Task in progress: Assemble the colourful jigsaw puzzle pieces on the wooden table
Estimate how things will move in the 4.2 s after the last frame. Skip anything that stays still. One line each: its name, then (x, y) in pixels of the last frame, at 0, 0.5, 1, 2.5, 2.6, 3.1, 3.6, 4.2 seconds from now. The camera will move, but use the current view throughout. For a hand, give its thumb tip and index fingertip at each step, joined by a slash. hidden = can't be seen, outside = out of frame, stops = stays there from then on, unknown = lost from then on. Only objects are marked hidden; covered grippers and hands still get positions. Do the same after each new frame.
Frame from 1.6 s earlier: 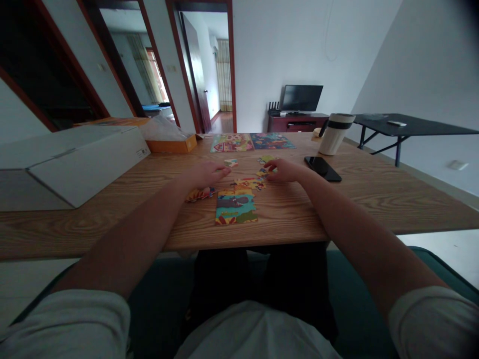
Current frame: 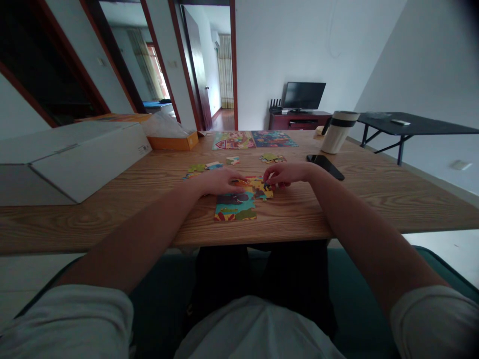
golden yellow puzzle piece: hidden hidden hidden (289, 169) (289, 168) (278, 162) (280, 160) (246, 171)
left hand: (245, 192)/(247, 181) (253, 201)/(261, 194) (253, 204)/(263, 197) (233, 165)/(235, 162) (231, 165)/(232, 161) (237, 172)/(240, 165) (237, 173)/(239, 167) (242, 167)/(240, 160)
right hand: (265, 187)/(266, 186) (263, 189)/(263, 186) (262, 190)/(265, 187) (292, 177)/(288, 166) (291, 174)/(289, 165) (279, 157)/(277, 157) (280, 154)/(277, 154) (251, 170)/(249, 166)

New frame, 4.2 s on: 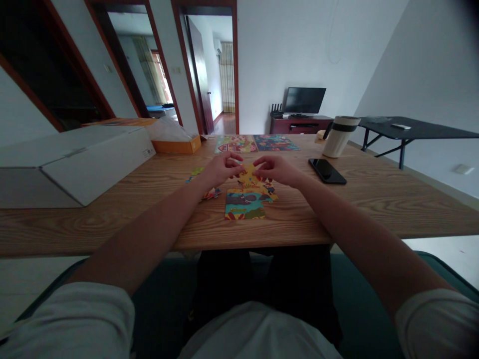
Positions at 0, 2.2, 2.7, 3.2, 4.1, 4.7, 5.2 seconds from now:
golden yellow puzzle piece: (249, 175) (304, 172) hidden hidden hidden hidden hidden
orange and yellow puzzle piece: hidden hidden hidden hidden (204, 182) (205, 180) (232, 177)
left hand: (245, 170)/(243, 164) (241, 187)/(241, 182) (241, 185)/(241, 182) (236, 182)/(236, 178) (205, 187)/(198, 181) (206, 184)/(198, 180) (229, 172)/(229, 168)
right hand: (254, 174)/(252, 169) (306, 165)/(308, 166) (286, 170)/(289, 167) (283, 176)/(284, 166) (285, 175)/(284, 169) (285, 176)/(284, 171) (269, 169)/(266, 167)

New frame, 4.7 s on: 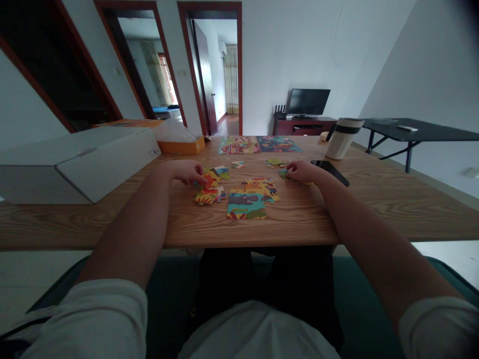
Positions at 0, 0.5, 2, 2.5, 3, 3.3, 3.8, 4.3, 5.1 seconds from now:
orange and yellow puzzle piece: (209, 179) (235, 178) (273, 166) (251, 169) (251, 163) (253, 163) (252, 161) (253, 161) (259, 151)
yellow and lime green puzzle piece: (206, 197) (206, 197) (219, 173) (247, 177) (250, 173) (250, 172) (250, 170) (250, 170) (249, 159)
left hand: (209, 184)/(202, 180) (232, 172)/(232, 168) (225, 165)/(223, 160) (246, 164)/(245, 159) (250, 173)/(247, 162) (249, 172)/(246, 165) (251, 177)/(247, 162) (248, 179)/(246, 161) (239, 169)/(242, 167)
right hand: (288, 177)/(286, 172) (271, 170)/(269, 168) (280, 165)/(276, 161) (255, 170)/(255, 179) (255, 170)/(258, 174) (256, 174)/(256, 173) (257, 167)/(259, 171) (257, 170)/(257, 170) (267, 161)/(261, 160)

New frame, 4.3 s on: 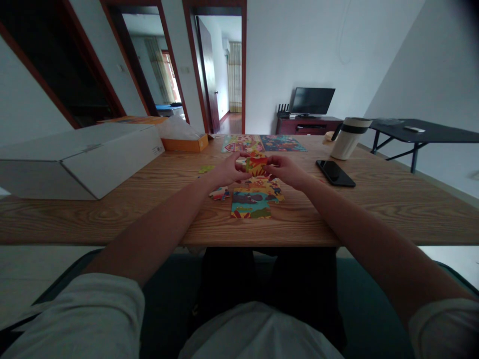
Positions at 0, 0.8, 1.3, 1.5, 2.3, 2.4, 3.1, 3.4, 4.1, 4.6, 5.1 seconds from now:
orange and yellow puzzle piece: (257, 160) (265, 149) (267, 144) (269, 141) (262, 158) (261, 158) (251, 167) (250, 171) (248, 173) (244, 169) (226, 159)
yellow and lime green puzzle piece: (255, 169) (254, 157) (254, 153) (253, 156) (258, 169) (258, 169) (257, 181) (279, 193) (294, 204) (296, 200) (296, 201)
left hand: (252, 178)/(250, 160) (244, 168)/(247, 165) (251, 163)/(248, 165) (246, 162)/(243, 164) (252, 174)/(249, 174) (252, 174)/(249, 175) (252, 173)/(241, 168) (252, 171)/(243, 163) (252, 175)/(251, 166) (249, 171)/(241, 164) (226, 160)/(223, 153)
right hand: (261, 168)/(261, 168) (273, 160)/(267, 158) (265, 167)/(258, 164) (269, 159)/(267, 154) (264, 169)/(266, 173) (264, 170)/(267, 176) (261, 182)/(260, 184) (278, 191)/(287, 196) (297, 201)/(310, 209) stops

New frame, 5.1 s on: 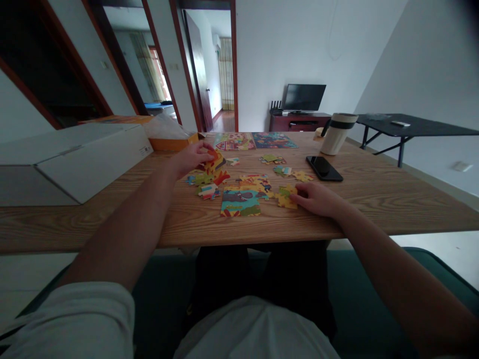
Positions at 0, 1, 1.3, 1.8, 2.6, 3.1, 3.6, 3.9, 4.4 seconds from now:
orange and yellow puzzle piece: (215, 159) (175, 164) (174, 172) hidden hidden hidden hidden hidden hidden
red and yellow puzzle piece: hidden hidden hidden hidden (213, 171) (214, 169) (188, 187) (188, 187) hidden
left hand: (215, 159)/(212, 152) (180, 162)/(175, 160) (182, 171)/(178, 167) (203, 184)/(208, 171) (211, 164)/(214, 161) (218, 165)/(219, 151) (200, 180)/(197, 183) (218, 179)/(215, 170) (218, 178)/(219, 169)

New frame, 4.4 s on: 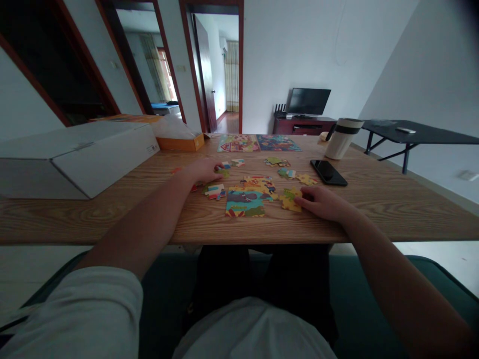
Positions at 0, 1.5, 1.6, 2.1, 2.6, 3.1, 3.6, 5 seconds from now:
left hand: (222, 178)/(224, 169) (233, 179)/(237, 175) (233, 179)/(237, 175) (227, 171)/(237, 171) (237, 174)/(243, 170) (242, 185)/(243, 180) (241, 186)/(243, 181) (301, 221)/(327, 220)
right hand: (294, 200)/(305, 205) (294, 200)/(305, 205) (295, 200)/(305, 205) (294, 200)/(305, 206) (294, 200)/(306, 206) (294, 200)/(305, 206) (295, 202)/(297, 202) (296, 189)/(295, 185)

